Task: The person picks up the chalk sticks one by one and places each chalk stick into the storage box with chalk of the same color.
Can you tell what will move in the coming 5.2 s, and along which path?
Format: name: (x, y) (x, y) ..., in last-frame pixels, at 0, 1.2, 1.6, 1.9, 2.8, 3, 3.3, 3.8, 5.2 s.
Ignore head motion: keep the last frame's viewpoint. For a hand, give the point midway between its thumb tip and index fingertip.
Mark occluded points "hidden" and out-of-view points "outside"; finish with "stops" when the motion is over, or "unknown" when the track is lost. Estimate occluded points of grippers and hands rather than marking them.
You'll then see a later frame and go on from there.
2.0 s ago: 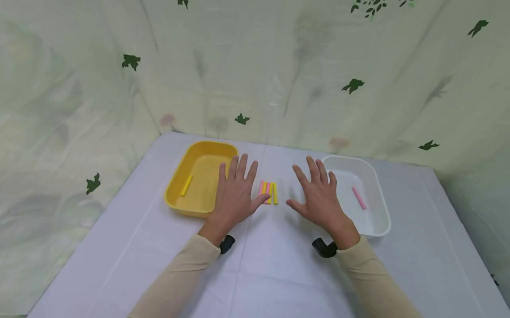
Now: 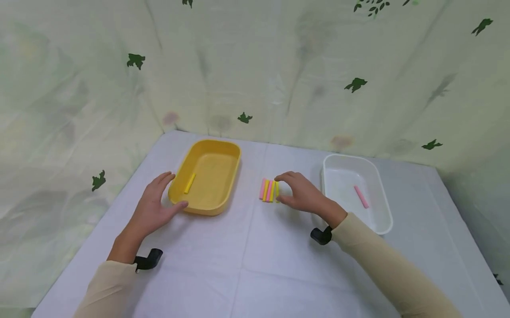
yellow chalk stick: (265, 191) (265, 191) (266, 189) (265, 189) (266, 186) (264, 181) (255, 173) (234, 162) (212, 171)
right hand: (269, 189) (259, 189) (258, 192) (257, 191) (257, 187) (255, 182) (246, 174) (226, 163) (204, 171)

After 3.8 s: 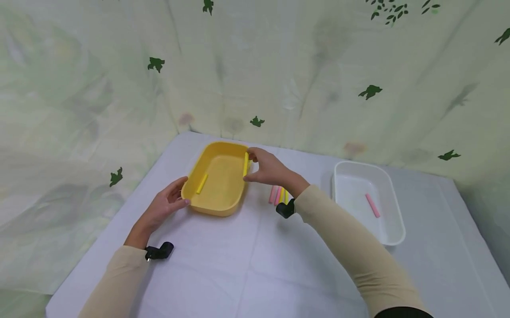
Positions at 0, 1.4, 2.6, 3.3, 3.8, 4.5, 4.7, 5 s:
yellow chalk stick: (245, 164) (224, 172) (206, 187) stops
yellow chalk stick: (287, 196) (287, 196) (287, 196) (287, 196) (288, 194) (285, 181) (278, 175) (261, 169)
right hand: (238, 165) (216, 172) (277, 186) (279, 195) (278, 195) (274, 181) (267, 176) (251, 170)

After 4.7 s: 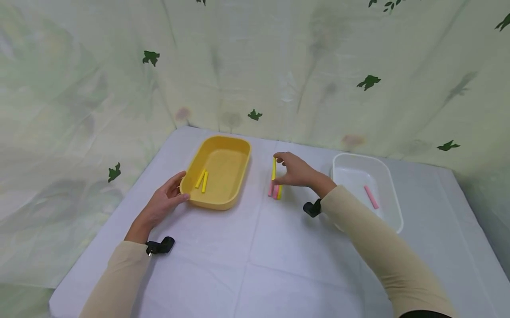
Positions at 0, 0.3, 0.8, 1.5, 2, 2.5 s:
yellow chalk stick: (274, 169) (258, 163) (220, 171) (220, 172) (221, 172) (215, 188)
right hand: (265, 170) (248, 164) (212, 171) (213, 173) (214, 173) (217, 169)

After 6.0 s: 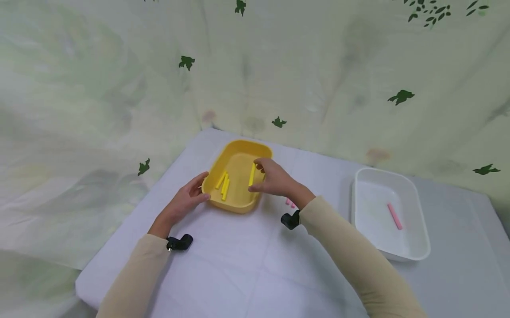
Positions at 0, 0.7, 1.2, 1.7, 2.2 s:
yellow chalk stick: (252, 175) (246, 179) (245, 181) (248, 194) (248, 194)
right hand: (244, 175) (239, 181) (237, 182) (245, 173) (297, 179)

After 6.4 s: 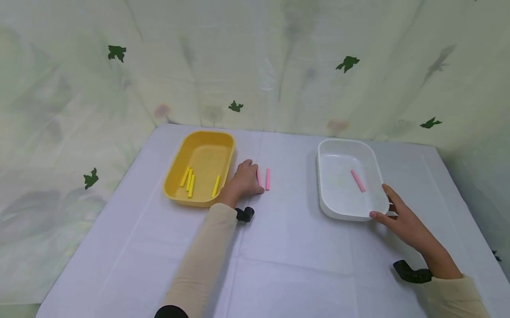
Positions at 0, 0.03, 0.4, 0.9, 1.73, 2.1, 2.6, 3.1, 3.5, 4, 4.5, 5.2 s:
pink chalk stick: (259, 177) (259, 177) (258, 173) (275, 163) (310, 156) (331, 164) (327, 166) (325, 169) (325, 171) (356, 187) stops
left hand: (253, 178) (253, 178) (254, 175) (270, 164) (306, 158) (325, 166) (321, 168) (318, 171) (318, 172) (292, 160) (260, 173) (261, 182)

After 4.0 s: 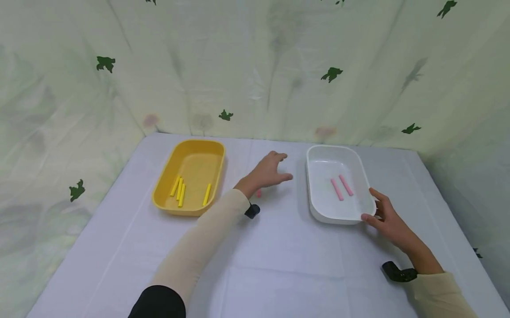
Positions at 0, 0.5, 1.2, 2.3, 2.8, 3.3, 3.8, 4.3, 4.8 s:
pink chalk stick: (259, 193) (259, 193) (255, 188) (288, 159) (309, 170) (311, 180) (312, 178) (312, 178) (342, 190)
left hand: (282, 166) (251, 179) (252, 189) (285, 160) (304, 170) (306, 180) (306, 179) (306, 179) (291, 173)

